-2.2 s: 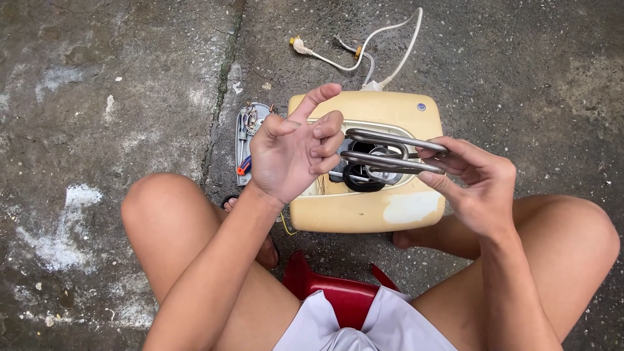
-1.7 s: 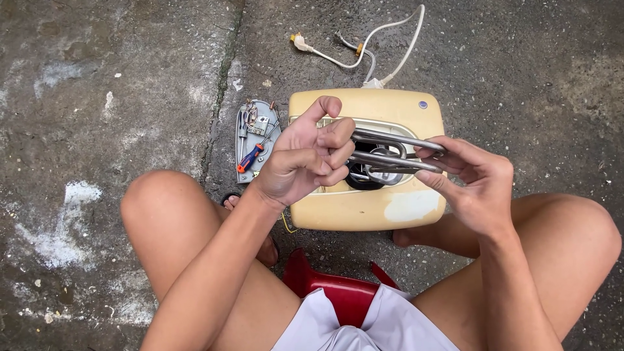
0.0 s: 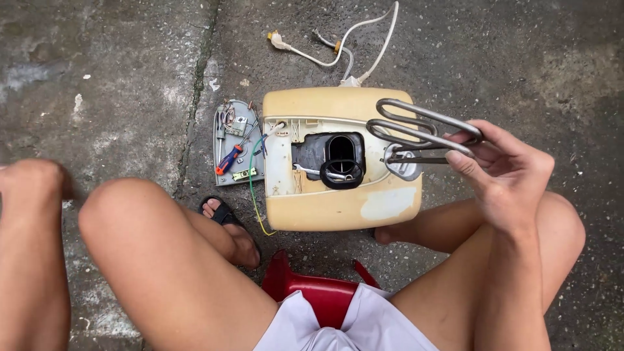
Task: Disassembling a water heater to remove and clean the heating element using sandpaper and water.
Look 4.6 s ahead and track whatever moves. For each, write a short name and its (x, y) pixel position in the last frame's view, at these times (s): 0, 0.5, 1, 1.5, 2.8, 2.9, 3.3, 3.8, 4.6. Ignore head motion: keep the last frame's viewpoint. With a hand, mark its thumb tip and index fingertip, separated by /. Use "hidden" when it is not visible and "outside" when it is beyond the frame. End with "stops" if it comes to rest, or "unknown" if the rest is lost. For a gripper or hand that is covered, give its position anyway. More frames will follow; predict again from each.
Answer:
metal heating element: (424, 138) (419, 134) (429, 123) (430, 120) (450, 122) (451, 122) (444, 118) (444, 120) (427, 117)
left hand: (83, 201)/(55, 184) (115, 114)/(119, 102) (232, 149)/(190, 106) (288, 180)/(291, 174) (289, 149)/(302, 148) (285, 138)/(301, 136) (291, 131)/(298, 118) (302, 121)/(297, 96) (290, 125)/(284, 97)
right hand: (451, 156)/(468, 124) (446, 155)/(463, 124) (448, 133)/(467, 123) (462, 128)/(471, 119) (481, 140)/(493, 129) (481, 140)/(492, 131) (479, 137)/(484, 128) (480, 139)/(489, 127) (458, 136)/(470, 119)

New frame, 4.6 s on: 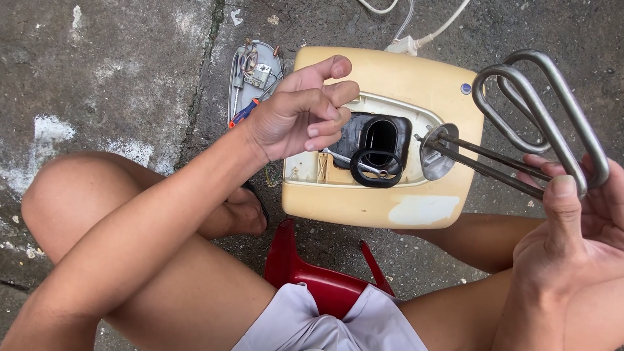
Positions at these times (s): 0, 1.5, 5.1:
metal heating element: (523, 137) (526, 168) (493, 123)
left hand: (336, 120)/(334, 79) (319, 113)/(322, 91) unknown
right hand: (565, 178)/(589, 155) (606, 166)/(585, 156) (556, 128)/(531, 122)

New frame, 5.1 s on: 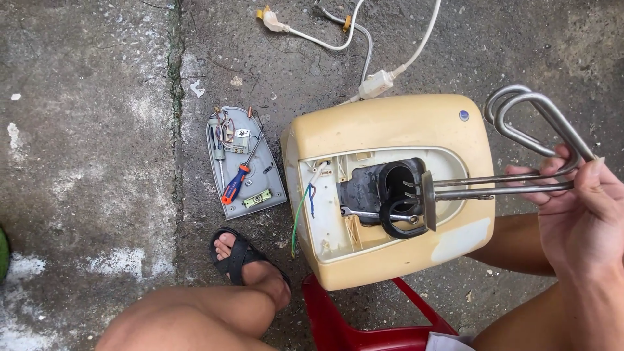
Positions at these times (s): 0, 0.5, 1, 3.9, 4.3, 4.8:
metal heating element: (517, 161) (508, 167) (520, 177) (521, 176) (520, 192) (502, 218)
green plastic bucket: (3, 255) outside outside (134, 215) stops
folded reddish-brown sandpaper: hidden hidden hidden (142, 172) (30, 132) (486, 277)
right hand: (590, 162)/(555, 154) (575, 166)/(545, 166) (592, 184)/(560, 177) (604, 196)/(595, 166) (553, 225)/(577, 195) (525, 235)/(538, 214)

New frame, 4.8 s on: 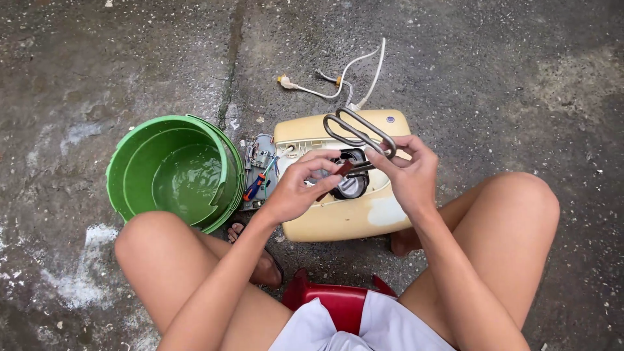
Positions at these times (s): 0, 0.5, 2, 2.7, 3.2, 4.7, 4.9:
metal heating element: (358, 144) (355, 146) (353, 150) (350, 163) (346, 158) stops
folded reddish-brown sandpaper: (340, 172) (367, 177) (411, 144) (350, 178) (335, 180) (335, 168) (334, 174)
left hand: (340, 179)/(341, 172) (372, 182)/(371, 176) (356, 184)/(357, 169) (350, 209)/(344, 166) (348, 202)/(338, 173) (343, 190)/(338, 167) (343, 191)/(337, 168)
right hand: (370, 152)/(384, 144) (362, 152)/(370, 148) (416, 163)/(409, 150) (356, 185)/(351, 178) (345, 186)/(343, 181) (349, 172)/(346, 171) (346, 178)/(343, 177)

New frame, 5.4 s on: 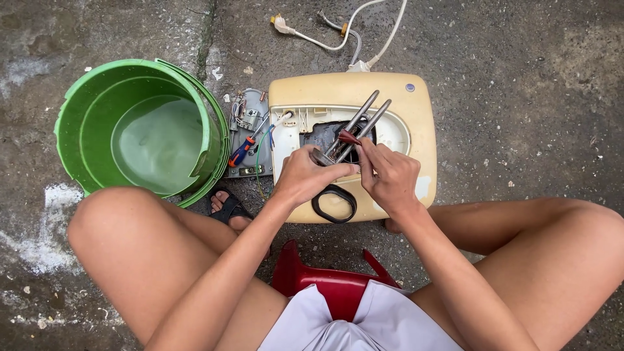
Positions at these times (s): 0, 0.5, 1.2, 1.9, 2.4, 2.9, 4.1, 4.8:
folded reddish-brown sandpaper: (348, 138) (350, 136) (349, 139) (332, 159) (342, 145) (335, 149) (330, 157) (329, 156)
left hand: (353, 169)/(328, 157) (345, 179)/(323, 183) (328, 183)/(324, 189) (331, 181)/(327, 193) (343, 172)/(305, 160) (340, 176)/(304, 161) (343, 180)/(308, 161) (339, 183)/(305, 175)
right hand: (362, 147)/(359, 142) (362, 143)/(358, 138) (359, 150)/(354, 149) (350, 160)/(346, 162) (355, 154)/(350, 148) (349, 158)/(346, 156) (347, 162)/(344, 164) (344, 161)/(342, 160)

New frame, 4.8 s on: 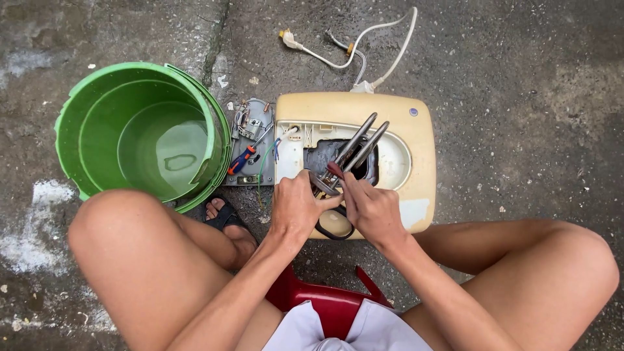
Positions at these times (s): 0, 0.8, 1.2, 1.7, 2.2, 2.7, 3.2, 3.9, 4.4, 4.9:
metal heating element: (351, 154) (351, 149) (352, 147) (351, 147) (352, 145) (352, 147) (350, 141) (346, 139) (345, 136) (351, 139)
folded reddish-brown sandpaper: (335, 170) (345, 156) (342, 155) (340, 157) (340, 155) (335, 158) (329, 155) (336, 136) (336, 136) (342, 139)
left hand: (343, 197)/(309, 187) (345, 194)/(312, 183) (345, 191)/(312, 182) (345, 191)/(310, 183) (345, 188)/(311, 179) (346, 191)/(311, 181) (343, 181)/(320, 178) (336, 176)/(324, 170) (338, 175)/(327, 169) (343, 176)/(323, 171)
right hand: (350, 176)/(348, 174) (358, 167)/(354, 162) (356, 164)/(353, 161) (355, 166)/(351, 165) (355, 165)/(351, 162) (352, 169)/(346, 166) (348, 165)/(341, 161) (346, 147)/(342, 152) (346, 152)/(339, 147) (354, 151)/(347, 145)

